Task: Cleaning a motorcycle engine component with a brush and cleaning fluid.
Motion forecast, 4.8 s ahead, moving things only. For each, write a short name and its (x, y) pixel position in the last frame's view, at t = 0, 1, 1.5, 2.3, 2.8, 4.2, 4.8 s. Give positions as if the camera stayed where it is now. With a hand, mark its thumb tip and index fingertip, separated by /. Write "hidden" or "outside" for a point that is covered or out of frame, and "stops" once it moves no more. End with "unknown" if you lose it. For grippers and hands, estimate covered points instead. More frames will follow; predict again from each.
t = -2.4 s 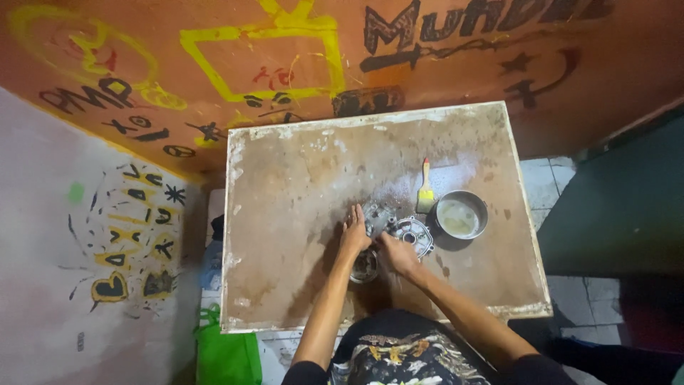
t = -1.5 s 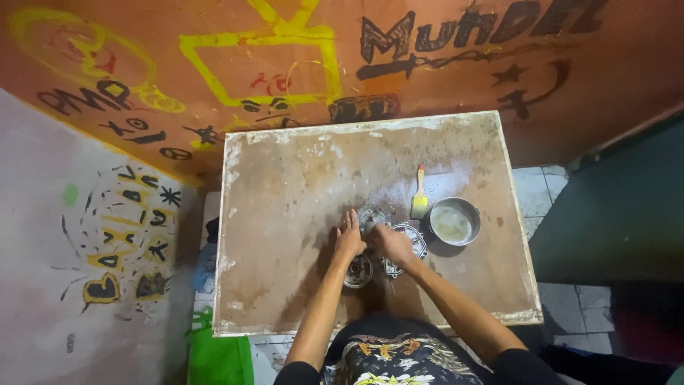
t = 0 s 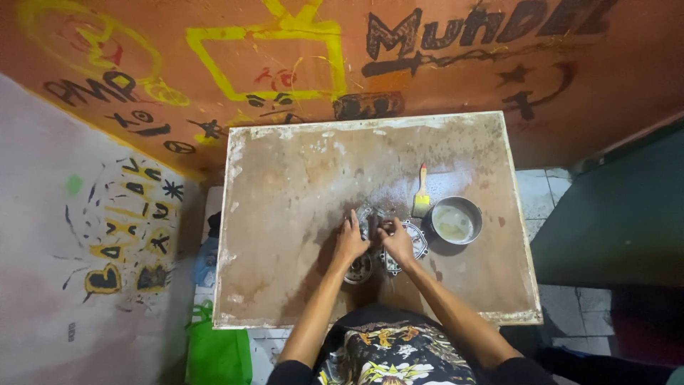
small brown sandpaper piece: (381, 227) (372, 235) (388, 242) (390, 217) (386, 217) (377, 206) (376, 205)
left hand: (370, 241)/(349, 208) (381, 242)/(363, 218) (386, 246)/(385, 227) (375, 240)/(369, 217) stops
right hand: (379, 229)/(386, 220) (379, 230)/(378, 230) (393, 230)/(385, 231) (391, 229)/(388, 211) (392, 225)/(391, 223) (386, 215)/(375, 199) (384, 215)/(376, 200)

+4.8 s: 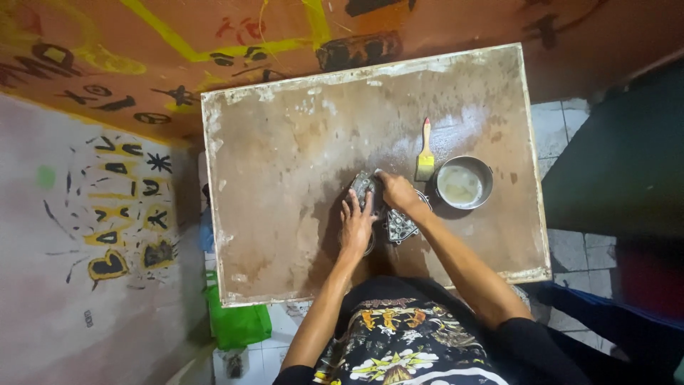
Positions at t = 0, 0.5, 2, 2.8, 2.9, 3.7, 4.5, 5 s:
small brown sandpaper piece: (377, 176) (378, 178) (376, 181) (366, 197) (375, 184) (370, 199) (359, 208) (361, 205)
left hand: (376, 215)/(369, 191) (373, 216)/(369, 192) (369, 212)/(366, 188) (363, 206)/(361, 196) (358, 214)/(363, 189) (354, 213)/(358, 185) (358, 217)/(349, 187) (355, 209)/(348, 185)
right hand: (388, 187)/(377, 171) (386, 190)/(377, 175) (385, 195)/(375, 173) (380, 212)/(368, 191) (379, 204)/(373, 181) (374, 204)/(368, 191) (371, 216)/(360, 199) (365, 215)/(361, 199)

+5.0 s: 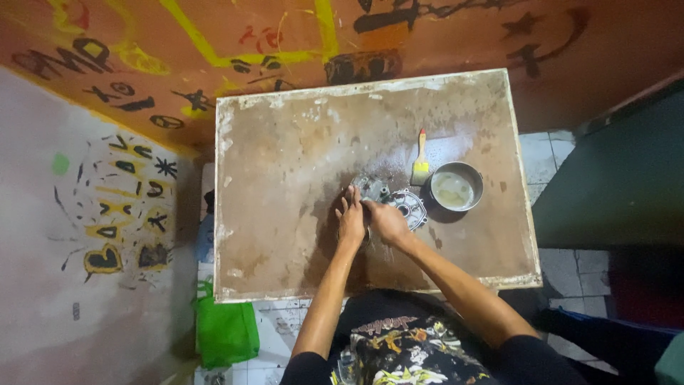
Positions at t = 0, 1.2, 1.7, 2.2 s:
small brown sandpaper piece: (366, 203) (373, 188) (363, 194) (372, 193)

